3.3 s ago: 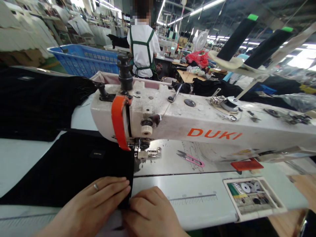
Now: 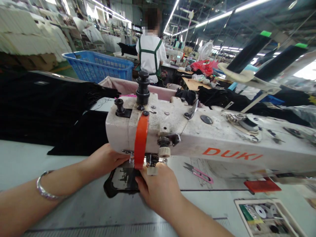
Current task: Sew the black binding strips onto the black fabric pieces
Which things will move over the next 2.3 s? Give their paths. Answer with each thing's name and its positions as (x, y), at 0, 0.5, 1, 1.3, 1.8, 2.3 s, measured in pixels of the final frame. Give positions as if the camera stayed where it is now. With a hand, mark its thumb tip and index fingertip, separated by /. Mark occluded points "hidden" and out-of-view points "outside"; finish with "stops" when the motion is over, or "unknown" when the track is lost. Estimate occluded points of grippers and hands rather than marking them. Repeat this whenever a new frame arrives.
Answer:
black fabric piece with label: (91, 133) (95, 161) (99, 193) (101, 197) (93, 190) (96, 194)
right hand: (139, 177)/(139, 171) (152, 172)/(147, 172) (149, 170)/(147, 174) (130, 197)/(130, 188) (126, 201)/(131, 192) (132, 198)/(134, 197)

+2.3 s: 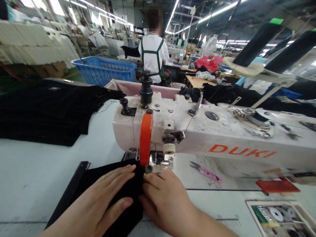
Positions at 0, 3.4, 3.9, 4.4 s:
black fabric piece with label: (106, 191) (95, 217) (104, 194) (111, 177)
right hand: (140, 195)/(142, 194) outside unknown

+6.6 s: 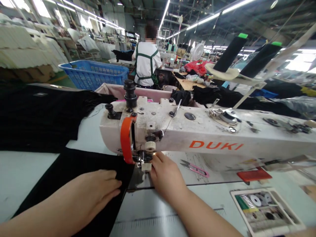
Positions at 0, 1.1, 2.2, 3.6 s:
black fabric piece with label: (81, 178) (83, 192) (89, 159) (91, 152)
left hand: (116, 188)/(126, 183) (119, 227)/(131, 199) (129, 178)/(136, 168) (132, 163)/(135, 164)
right hand: (152, 167)/(148, 168) (130, 228)/(141, 227) (138, 181)/(137, 170) (146, 170)/(142, 172)

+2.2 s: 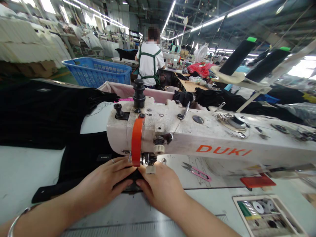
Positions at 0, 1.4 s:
black fabric piece with label: (91, 158) (93, 150)
left hand: (130, 179)/(138, 168) (134, 164)/(136, 164)
right hand: (140, 182)/(139, 171) (147, 171)/(143, 173)

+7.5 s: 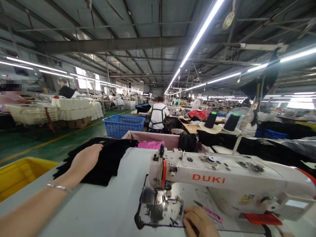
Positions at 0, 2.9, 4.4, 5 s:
black fabric piece with label: (96, 158) outside outside (119, 220)
right hand: (188, 220)/(184, 222) outside outside (155, 225)/(152, 225)

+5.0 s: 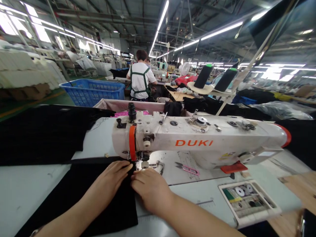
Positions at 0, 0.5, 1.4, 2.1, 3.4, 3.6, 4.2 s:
black fabric piece with label: (89, 194) (89, 193) (90, 194) (90, 192) (92, 191) (94, 183) (93, 181)
metal swing-away seam guide: (160, 166) (160, 166) (160, 166) (146, 169) (149, 169) stops
left hand: (125, 172)/(134, 166) (122, 176)/(134, 170) (127, 178)/(135, 170) (111, 227)/(126, 205) (114, 234)/(134, 214) (116, 217)/(136, 204) (109, 224)/(128, 216)
right hand: (134, 188)/(131, 189) (133, 189)/(131, 192) (132, 191)/(129, 193) (141, 183)/(145, 185) (127, 229)/(131, 234) (129, 221)/(134, 224) (135, 221)/(134, 224)

